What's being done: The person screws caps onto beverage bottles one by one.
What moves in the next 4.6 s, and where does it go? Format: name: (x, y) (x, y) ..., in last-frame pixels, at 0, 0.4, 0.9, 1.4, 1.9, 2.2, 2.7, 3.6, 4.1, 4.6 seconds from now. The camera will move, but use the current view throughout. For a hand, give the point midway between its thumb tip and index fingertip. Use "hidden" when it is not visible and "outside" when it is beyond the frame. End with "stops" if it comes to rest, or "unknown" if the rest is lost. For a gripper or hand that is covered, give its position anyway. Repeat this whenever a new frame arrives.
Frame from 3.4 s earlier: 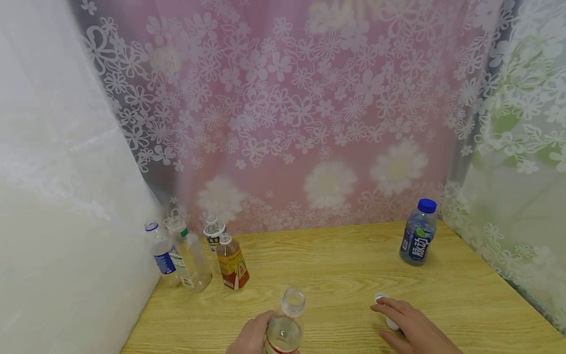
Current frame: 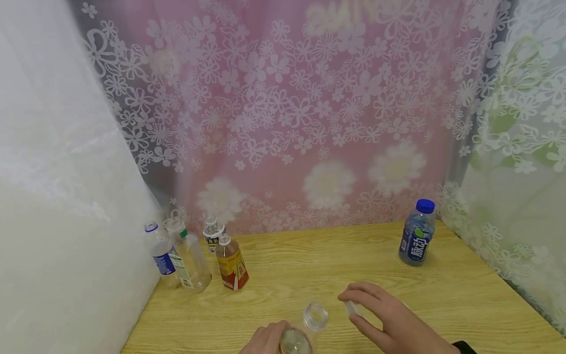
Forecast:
clear bottle with cream and green label: (297, 340) (299, 341) (301, 343) (303, 344) (304, 345) (305, 346) (305, 348) stops
wide white bottle cap: (350, 308) (344, 305) (340, 308) (331, 319) (331, 324) (335, 326) (336, 331) (339, 340) stops
left hand: (304, 342) (305, 342) (307, 344) (309, 344) (309, 346) (310, 349) (310, 350) (310, 350) stops
right hand: (346, 306) (345, 302) (346, 312) (338, 324) (329, 319) (334, 322) (336, 326) (338, 335) (339, 344) (338, 341)

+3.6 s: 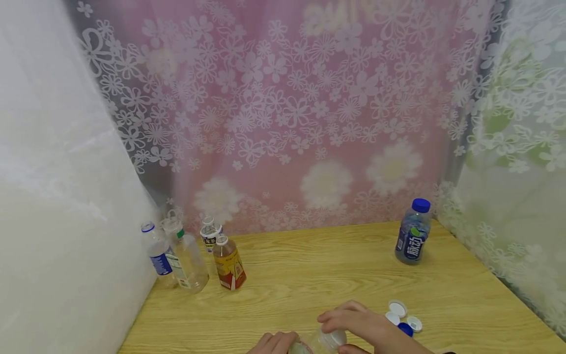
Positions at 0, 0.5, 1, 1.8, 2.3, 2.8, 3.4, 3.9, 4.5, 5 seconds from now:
clear bottle with cream and green label: (304, 348) (305, 350) (306, 349) (309, 349) (309, 348) (310, 348) (310, 348) (307, 346) (336, 328) (391, 283)
wide white bottle cap: (336, 338) (337, 343) (339, 341) (343, 338) (341, 344) (343, 341) (344, 338) (340, 333) (363, 298) (417, 253)
left hand: (307, 350) (310, 352) (311, 352) (314, 350) (313, 350) (315, 351) (315, 350) (314, 346) (306, 337) (301, 339)
right hand: (334, 334) (336, 342) (335, 340) (334, 331) (340, 344) (341, 344) (338, 340) (336, 330) (359, 299) (411, 255)

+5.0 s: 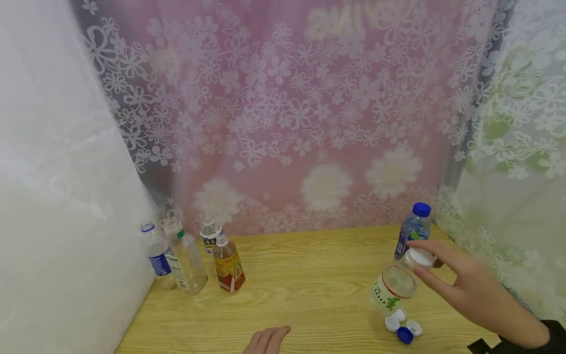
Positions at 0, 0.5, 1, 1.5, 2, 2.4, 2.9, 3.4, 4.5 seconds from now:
clear bottle with cream and green label: (394, 286) (434, 270) (440, 262) (436, 257) stops
wide white bottle cap: (421, 257) (454, 239) (457, 232) (450, 227) stops
right hand: (414, 258) (445, 238) (449, 232) (442, 226) (443, 223) (446, 228) (426, 247) (400, 269) (362, 318)

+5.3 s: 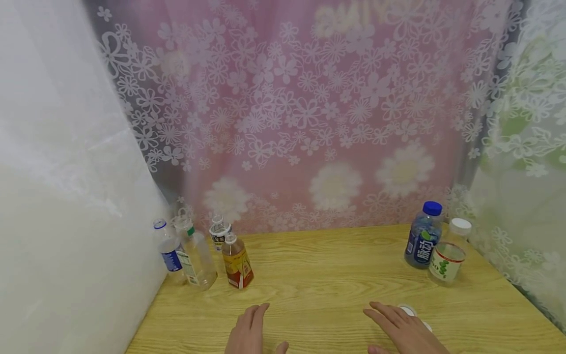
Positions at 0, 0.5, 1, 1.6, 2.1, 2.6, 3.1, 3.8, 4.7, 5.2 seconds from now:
tea bottle with yellow and red label: (237, 263) (237, 263) (237, 263) (238, 262) (237, 262) (238, 262) (238, 263) (252, 270) (271, 295) (282, 312)
left hand: (282, 321) (253, 286) (239, 271) (234, 260) (235, 261) (238, 260) (240, 263) (256, 268) (277, 293) (290, 308)
right hand: (366, 324) (369, 329) (373, 333) (375, 336) (376, 337) (375, 338) (375, 338) (378, 340) (382, 340) (387, 337)

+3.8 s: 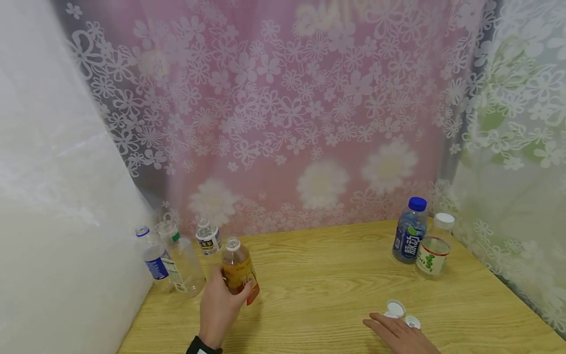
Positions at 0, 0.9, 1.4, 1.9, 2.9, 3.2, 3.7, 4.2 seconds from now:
tea bottle with yellow and red label: (240, 273) (260, 299) (271, 315) (276, 324) (277, 327) stops
left hand: (244, 271) (266, 296) (279, 311) (284, 323) (285, 326) stops
right hand: (368, 337) (372, 336) (376, 333) (389, 325) (408, 325) stops

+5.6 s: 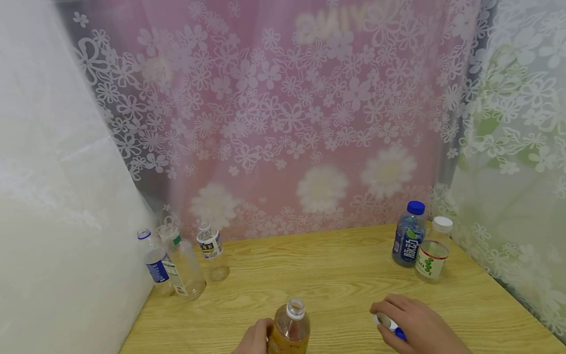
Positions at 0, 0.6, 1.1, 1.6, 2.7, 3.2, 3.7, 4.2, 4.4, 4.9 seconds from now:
tea bottle with yellow and red label: (289, 334) (295, 336) (301, 339) (305, 340) hidden (312, 348) (315, 349) stops
small white cap with printed top: (385, 320) (365, 317) (349, 312) (337, 310) (321, 327) (330, 337) (336, 340) (338, 343) stops
left hand: (287, 339) (293, 343) (296, 343) (301, 345) unknown
right hand: (375, 320) (359, 318) (346, 312) (337, 313) (321, 325) (331, 337) (334, 338) (337, 345) stops

